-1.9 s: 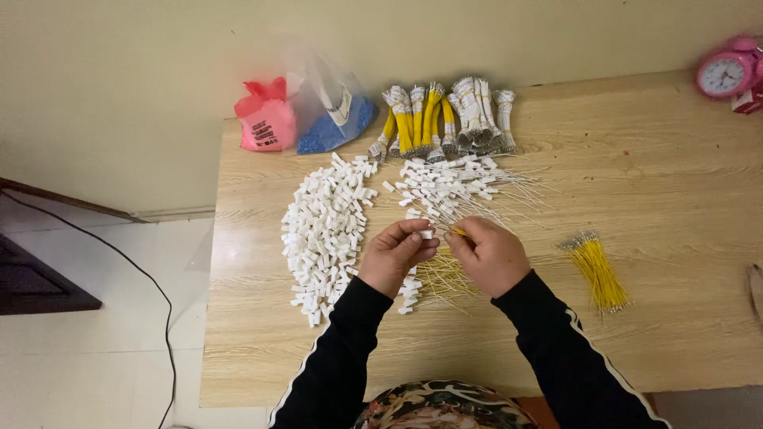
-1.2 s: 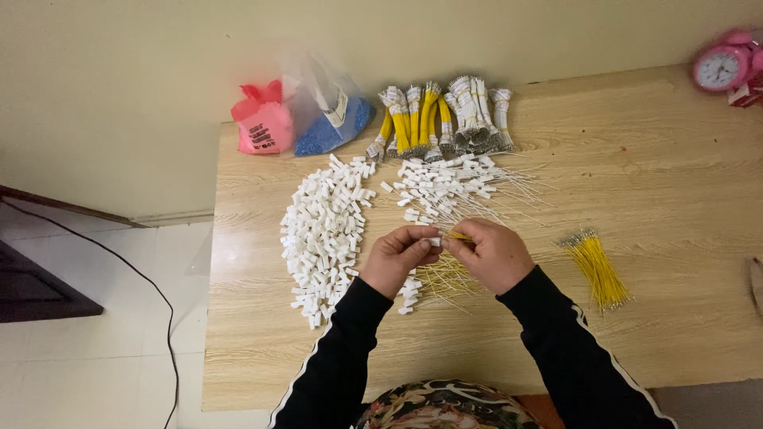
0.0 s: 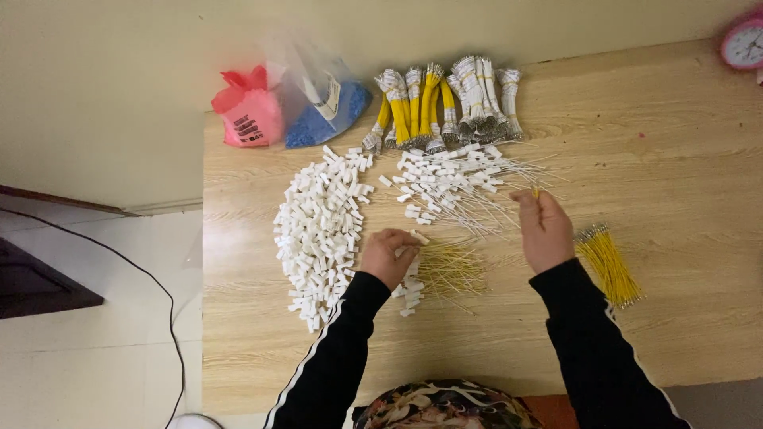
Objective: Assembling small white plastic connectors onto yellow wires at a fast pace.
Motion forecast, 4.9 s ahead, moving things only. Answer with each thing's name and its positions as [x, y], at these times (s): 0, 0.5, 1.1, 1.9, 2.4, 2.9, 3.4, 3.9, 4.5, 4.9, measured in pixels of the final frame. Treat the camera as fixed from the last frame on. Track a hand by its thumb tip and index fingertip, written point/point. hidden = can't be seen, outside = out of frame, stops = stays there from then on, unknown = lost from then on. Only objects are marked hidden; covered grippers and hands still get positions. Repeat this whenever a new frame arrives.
small bunch of yellow wires: [535, 194] [493, 215] [470, 222] [460, 249] [468, 247] [464, 245] [455, 248] [452, 242] [496, 227] [482, 229]
white connector with wire: [404, 197] [405, 193] [430, 211] [429, 250] [424, 248] [425, 246] [431, 248] [429, 248] [418, 240] hidden
left hand: [416, 249]/[418, 242] [411, 202]/[404, 196] [427, 215]/[433, 208] [431, 248]/[434, 246] [421, 244]/[425, 237] [414, 238]/[424, 232] [422, 240]/[428, 236] [423, 242]/[426, 239] [414, 249]/[417, 245] [388, 190]/[386, 178]
right hand: [524, 199]/[511, 201] [492, 221]/[488, 219] [467, 227]/[466, 226] [445, 253]/[445, 246] [452, 247]/[453, 240] [452, 250]/[451, 245] [448, 253]/[445, 246] [443, 249]/[443, 241] [495, 229]/[486, 231] [485, 229]/[481, 230]

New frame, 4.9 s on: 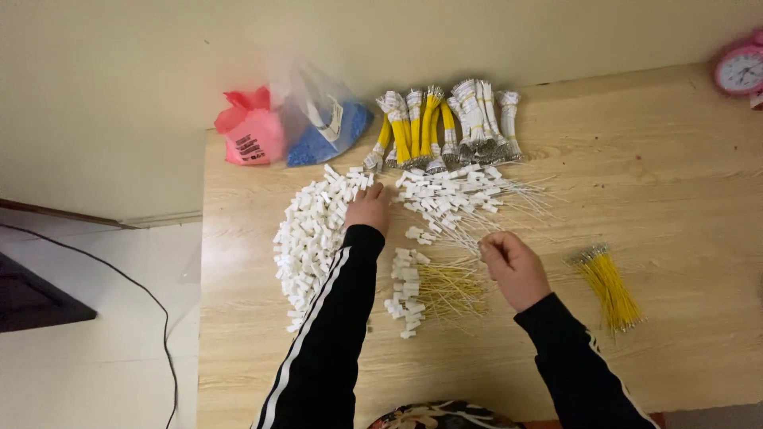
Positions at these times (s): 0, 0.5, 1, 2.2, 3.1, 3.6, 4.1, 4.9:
small bunch of yellow wires: [484, 248] [466, 236] [459, 264] [463, 268] [461, 261] [446, 259] [489, 224] [449, 245]
white connector with wire: [380, 188] [397, 209] [436, 259] [426, 269] [429, 270] [430, 267] hidden hidden
white connector with wire: hidden hidden hidden hidden hidden hidden [398, 206] [427, 240]
left hand: [389, 206]/[386, 193] [396, 224]/[401, 208] [431, 256]/[435, 252] [413, 253]/[427, 257] [416, 252]/[427, 259] [422, 251]/[428, 258] [399, 219]/[398, 203] [419, 245]/[421, 235]
right hand: [487, 248]/[483, 248] [465, 243]/[462, 240] [454, 270]/[448, 267] [451, 268]/[451, 265] [451, 266]/[450, 265] [443, 265]/[443, 261] [492, 229]/[484, 224] [443, 247]/[441, 244]

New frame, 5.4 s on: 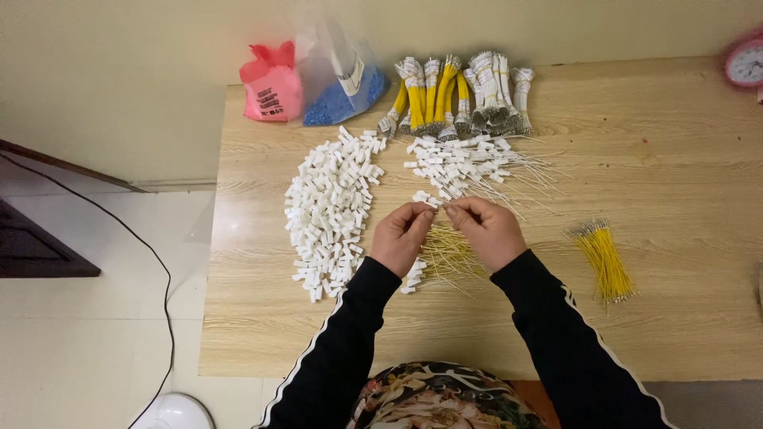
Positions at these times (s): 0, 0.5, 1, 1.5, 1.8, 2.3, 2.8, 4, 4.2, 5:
small bunch of yellow wires: [457, 210] [462, 215] [463, 215] [461, 214] [458, 206] [455, 204] [501, 182] [445, 219] stops
white connector with wire: hidden hidden hidden hidden hidden hidden [414, 182] [421, 222] [417, 224] [427, 220]
left hand: [429, 215]/[435, 214] [422, 215]/[424, 208] [420, 211]/[428, 206] [426, 211]/[430, 205] [427, 212]/[431, 205] [434, 209]/[436, 205] [416, 189]/[417, 182] [422, 230]/[419, 214] [417, 231]/[416, 217] [420, 222]/[424, 210]
right hand: [449, 211]/[447, 210] [452, 215]/[452, 210] [450, 217]/[450, 213] [451, 215]/[451, 212] [450, 214]/[449, 214] [451, 209]/[452, 211] [500, 189]/[499, 181] [444, 225]/[445, 223] stops

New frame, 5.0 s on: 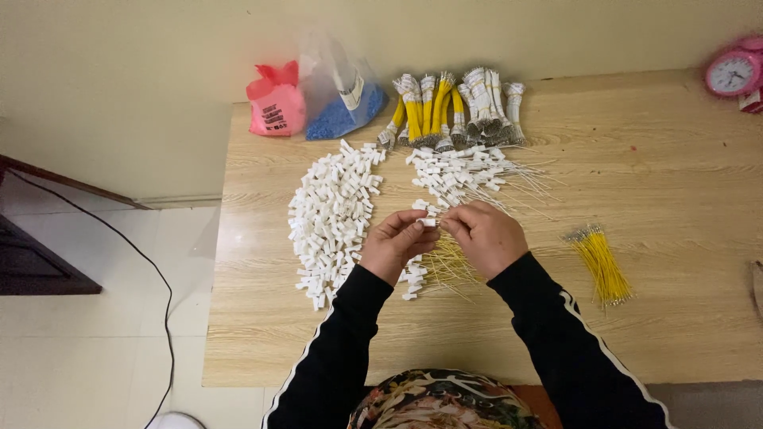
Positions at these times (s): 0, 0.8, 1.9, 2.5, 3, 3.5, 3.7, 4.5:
small bunch of yellow wires: hidden hidden hidden hidden [601, 241] [606, 212] [613, 209] [566, 193]
white connector with wire: [427, 222] [428, 219] [410, 234] hidden hidden hidden hidden hidden
white connector with wire: hidden hidden [450, 184] [433, 207] [422, 233] [420, 240] [420, 240] [441, 226]
left hand: [421, 224]/[424, 213] [423, 223]/[426, 212] [409, 238]/[411, 229] [433, 209]/[434, 200] [420, 233]/[421, 225] [420, 239]/[421, 233] [422, 240]/[424, 233] [437, 229]/[443, 221]
right hand: [445, 224]/[445, 223] [442, 220]/[442, 220] [447, 182]/[454, 192] [459, 216]/[461, 209] [585, 238]/[598, 240] [604, 214]/[609, 208] [616, 213]/[615, 212] [557, 201]/[558, 198]

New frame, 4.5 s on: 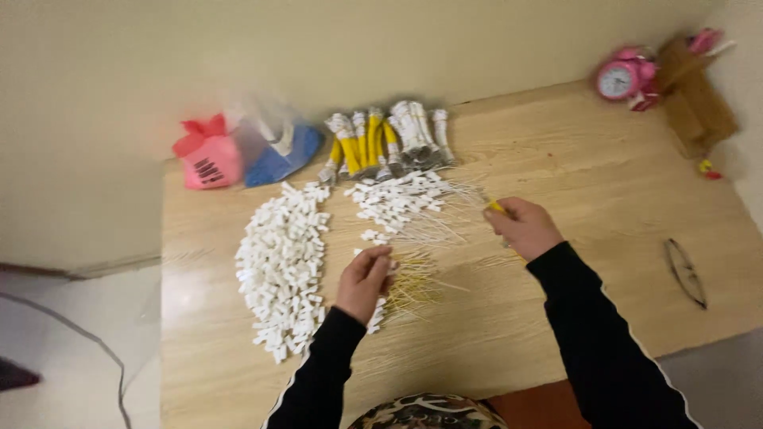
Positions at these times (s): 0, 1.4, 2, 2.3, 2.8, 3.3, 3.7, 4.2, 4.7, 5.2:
small bunch of yellow wires: [496, 207] [397, 244] [402, 238] [409, 227] [396, 243] [406, 241] stops
white connector with wire: [389, 256] [375, 252] [370, 258] [371, 259] [381, 248] [377, 248] [367, 254] [374, 255] stops
left hand: [385, 260]/[390, 251] [365, 248]/[373, 247] [371, 259]/[371, 256] [373, 261]/[372, 252] [381, 247]/[383, 249] [378, 253]/[375, 244] stops
right hand: [489, 216]/[491, 212] [393, 254]/[393, 248] [397, 251]/[399, 252] [415, 231]/[408, 236] [396, 250]/[394, 253] [396, 250]/[397, 250] [388, 251]/[393, 244] [390, 256]/[395, 249] [392, 255]/[397, 250] [398, 253]/[398, 248]

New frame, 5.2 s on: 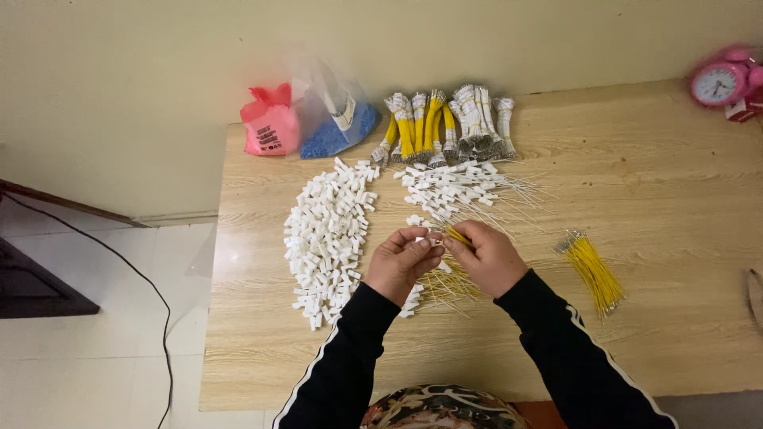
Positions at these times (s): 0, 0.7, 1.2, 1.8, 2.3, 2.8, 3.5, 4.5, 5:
small bunch of yellow wires: [457, 235] [493, 218] [529, 216] [492, 215] [452, 235] [461, 248] stops
white connector with wire: hidden hidden hidden [412, 196] [436, 234] [434, 246] [425, 261] [432, 258] [436, 258]
left hand: [427, 242]/[426, 231] [423, 254]/[425, 249] [402, 215]/[399, 199] [407, 203]/[410, 194] [436, 239]/[435, 234] [433, 250]/[434, 242] [427, 268]/[420, 241] [430, 267]/[431, 248] [430, 256]/[432, 243]
right hand: [449, 242]/[449, 237] [483, 222]/[478, 225] [523, 216]/[513, 220] [491, 216]/[482, 224] [452, 238]/[451, 247] [446, 255]/[447, 254] [451, 263]/[453, 261] stops

